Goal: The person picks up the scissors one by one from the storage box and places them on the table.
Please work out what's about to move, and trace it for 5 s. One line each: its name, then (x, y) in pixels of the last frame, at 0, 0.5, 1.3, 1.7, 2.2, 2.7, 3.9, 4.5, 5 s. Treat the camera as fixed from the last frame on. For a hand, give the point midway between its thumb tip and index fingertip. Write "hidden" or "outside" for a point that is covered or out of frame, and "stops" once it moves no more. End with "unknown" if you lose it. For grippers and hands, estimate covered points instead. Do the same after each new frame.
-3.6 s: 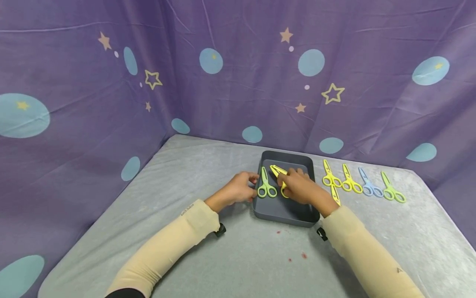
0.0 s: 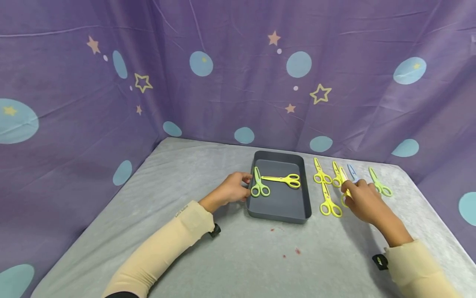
yellow scissors: (346, 185) (349, 192) (348, 205) stops
right hand: (337, 196) (342, 203) (340, 211) (341, 212) (340, 207) (324, 189) (289, 176) (275, 177) (273, 182)

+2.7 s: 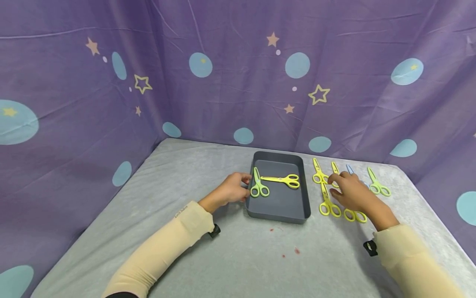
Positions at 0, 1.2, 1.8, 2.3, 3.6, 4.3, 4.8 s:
right hand: (324, 188) (288, 176) (275, 178) (273, 183) (271, 185) (269, 189) (269, 189)

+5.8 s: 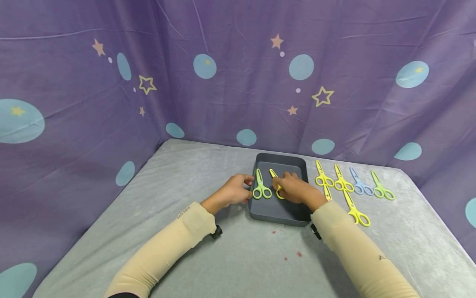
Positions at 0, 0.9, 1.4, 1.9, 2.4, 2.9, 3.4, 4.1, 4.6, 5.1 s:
yellow scissors: (278, 184) (282, 177) (293, 173) (307, 173) (328, 175) (353, 185) (370, 196) (373, 210) stops
right hand: (273, 191) (277, 187) (288, 183) (303, 184) (322, 189) (345, 197) (362, 208) (364, 218) stops

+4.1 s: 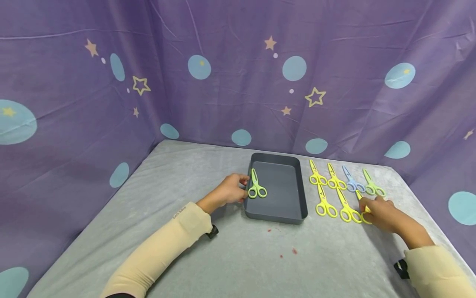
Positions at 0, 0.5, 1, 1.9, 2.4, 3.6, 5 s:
green scissors: (257, 185) (257, 185) (257, 185) (257, 185) (257, 185) (257, 185) (268, 186)
right hand: (357, 215) (359, 215) (357, 214) (319, 191) (294, 187) (254, 189) (266, 195)

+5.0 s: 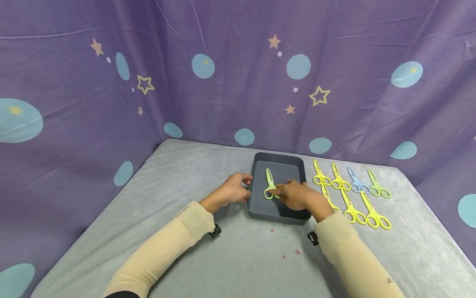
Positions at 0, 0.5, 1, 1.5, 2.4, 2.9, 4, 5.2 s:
green scissors: (271, 185) (271, 186) (270, 185) (270, 185) (271, 184) (278, 179) (305, 176) (363, 189)
right hand: (269, 195) (265, 191) (260, 190) (261, 193) (264, 193) (272, 190) (299, 186) (354, 201)

